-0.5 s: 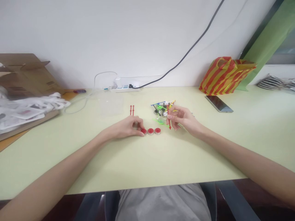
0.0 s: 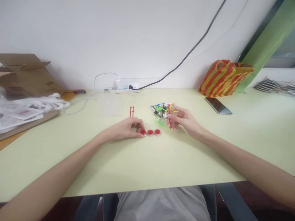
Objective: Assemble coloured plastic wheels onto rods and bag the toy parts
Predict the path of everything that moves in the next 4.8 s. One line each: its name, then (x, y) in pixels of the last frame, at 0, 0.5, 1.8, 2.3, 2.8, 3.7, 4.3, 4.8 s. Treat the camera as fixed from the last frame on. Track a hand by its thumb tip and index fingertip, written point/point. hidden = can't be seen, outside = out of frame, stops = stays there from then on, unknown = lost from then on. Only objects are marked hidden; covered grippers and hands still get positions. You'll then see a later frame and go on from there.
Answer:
red plastic rod: (170, 118) (161, 124) (146, 118) (141, 117) (139, 116) (136, 113) stops
left hand: (145, 137)/(143, 133) (150, 124)/(152, 121) (131, 119)/(144, 119) (133, 119)/(145, 117) (125, 119)/(140, 115) (127, 118)/(138, 108) stops
right hand: (167, 115)/(169, 116) (162, 124)/(161, 127) (172, 116)/(165, 116) (172, 117)/(166, 119) (173, 118)/(166, 122) (172, 119)/(165, 124) stops

